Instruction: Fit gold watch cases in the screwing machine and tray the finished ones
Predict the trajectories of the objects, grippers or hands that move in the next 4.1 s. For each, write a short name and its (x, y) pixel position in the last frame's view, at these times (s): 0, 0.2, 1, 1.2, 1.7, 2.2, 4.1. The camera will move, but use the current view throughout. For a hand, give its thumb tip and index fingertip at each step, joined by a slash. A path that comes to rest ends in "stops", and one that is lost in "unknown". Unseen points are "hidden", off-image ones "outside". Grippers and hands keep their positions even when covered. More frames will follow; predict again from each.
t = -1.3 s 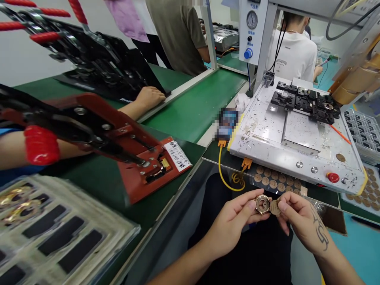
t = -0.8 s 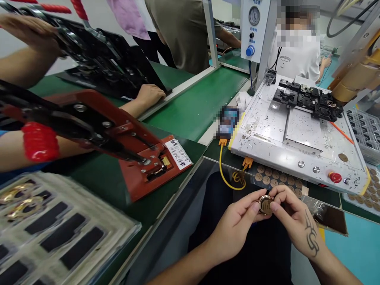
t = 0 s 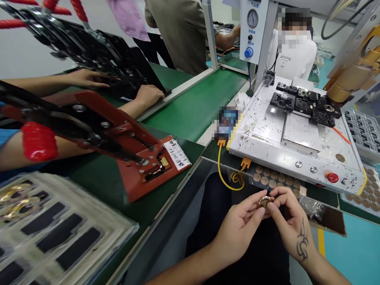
gold watch case: (265, 202) (264, 202) (262, 212) (261, 211) (237, 217) (196, 196) (39, 214)
red-handled toggle press lever: (39, 142) (39, 142) (39, 142) (39, 142) (39, 142) hidden outside
gold watch case: (159, 169) (159, 169) (159, 169) (159, 169) hidden hidden outside
left hand: (265, 208)/(269, 191) (263, 207)/(268, 192) (264, 216)/(265, 211) (264, 214)/(262, 213) (241, 220)/(240, 216) unknown
right hand: (271, 203)/(273, 212) (269, 202)/(273, 207) (267, 210)/(264, 213) (264, 212)/(263, 215) (247, 220)/(235, 208) (207, 191)/(205, 173) unknown

